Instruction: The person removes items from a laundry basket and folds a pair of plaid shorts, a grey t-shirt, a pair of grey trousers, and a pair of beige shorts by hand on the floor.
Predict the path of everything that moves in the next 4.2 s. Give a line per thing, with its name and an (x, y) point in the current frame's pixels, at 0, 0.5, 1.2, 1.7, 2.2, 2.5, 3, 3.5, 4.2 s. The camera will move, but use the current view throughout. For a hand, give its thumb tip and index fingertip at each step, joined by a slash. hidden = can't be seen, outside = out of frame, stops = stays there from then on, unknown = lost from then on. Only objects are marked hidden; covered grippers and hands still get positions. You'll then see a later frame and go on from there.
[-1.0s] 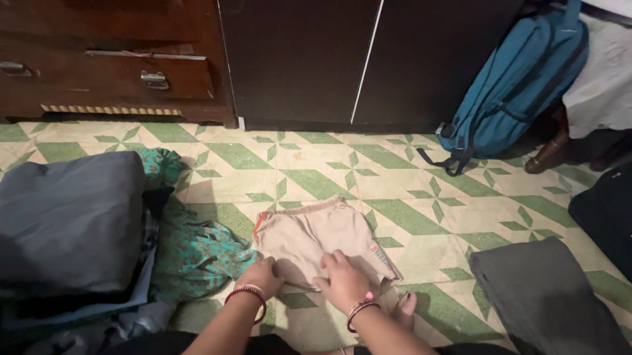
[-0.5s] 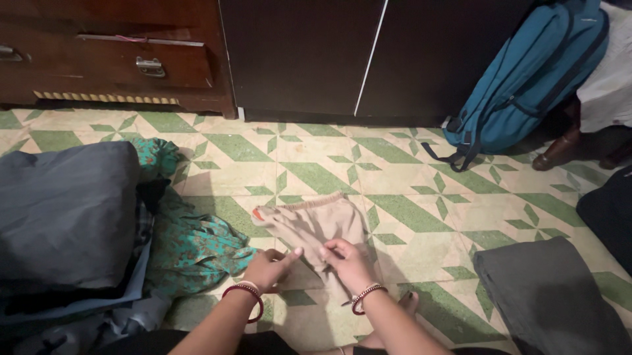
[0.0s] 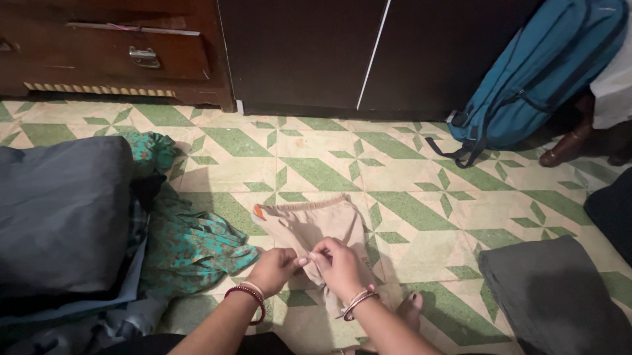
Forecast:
beige shorts: (316, 237) (315, 238) (311, 246) (335, 239) (319, 252) (318, 254) (314, 258) (298, 280) (306, 283)
left hand: (306, 259)/(296, 270) (303, 252)/(294, 255) (303, 254)/(292, 258) (278, 245)/(268, 247) (303, 256)/(295, 248) (280, 227)/(274, 231) (290, 228)/(276, 234) (227, 254)/(231, 248) (266, 260)/(257, 262)
right hand: (312, 253)/(317, 251) (309, 251)/(314, 251) (321, 245)/(322, 244) (368, 224)/(363, 215) (334, 232)/(329, 223) (339, 219)/(340, 220) (324, 261)/(315, 242) (306, 270)/(303, 264) (340, 253)/(347, 250)

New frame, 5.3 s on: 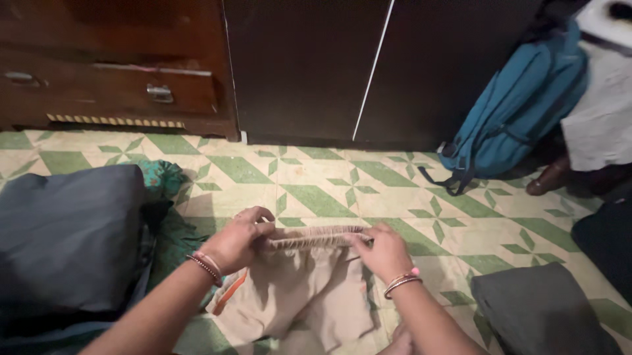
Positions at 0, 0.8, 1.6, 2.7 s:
beige shorts: (301, 284) (317, 246) (311, 262) (321, 205)
left hand: (258, 243)/(275, 234) (254, 207)/(229, 201) (298, 213)/(292, 189) (293, 239)/(327, 223)
right hand: (355, 237)/(363, 235) (391, 207)/(413, 201) (322, 244)/(326, 218) (355, 218)/(346, 203)

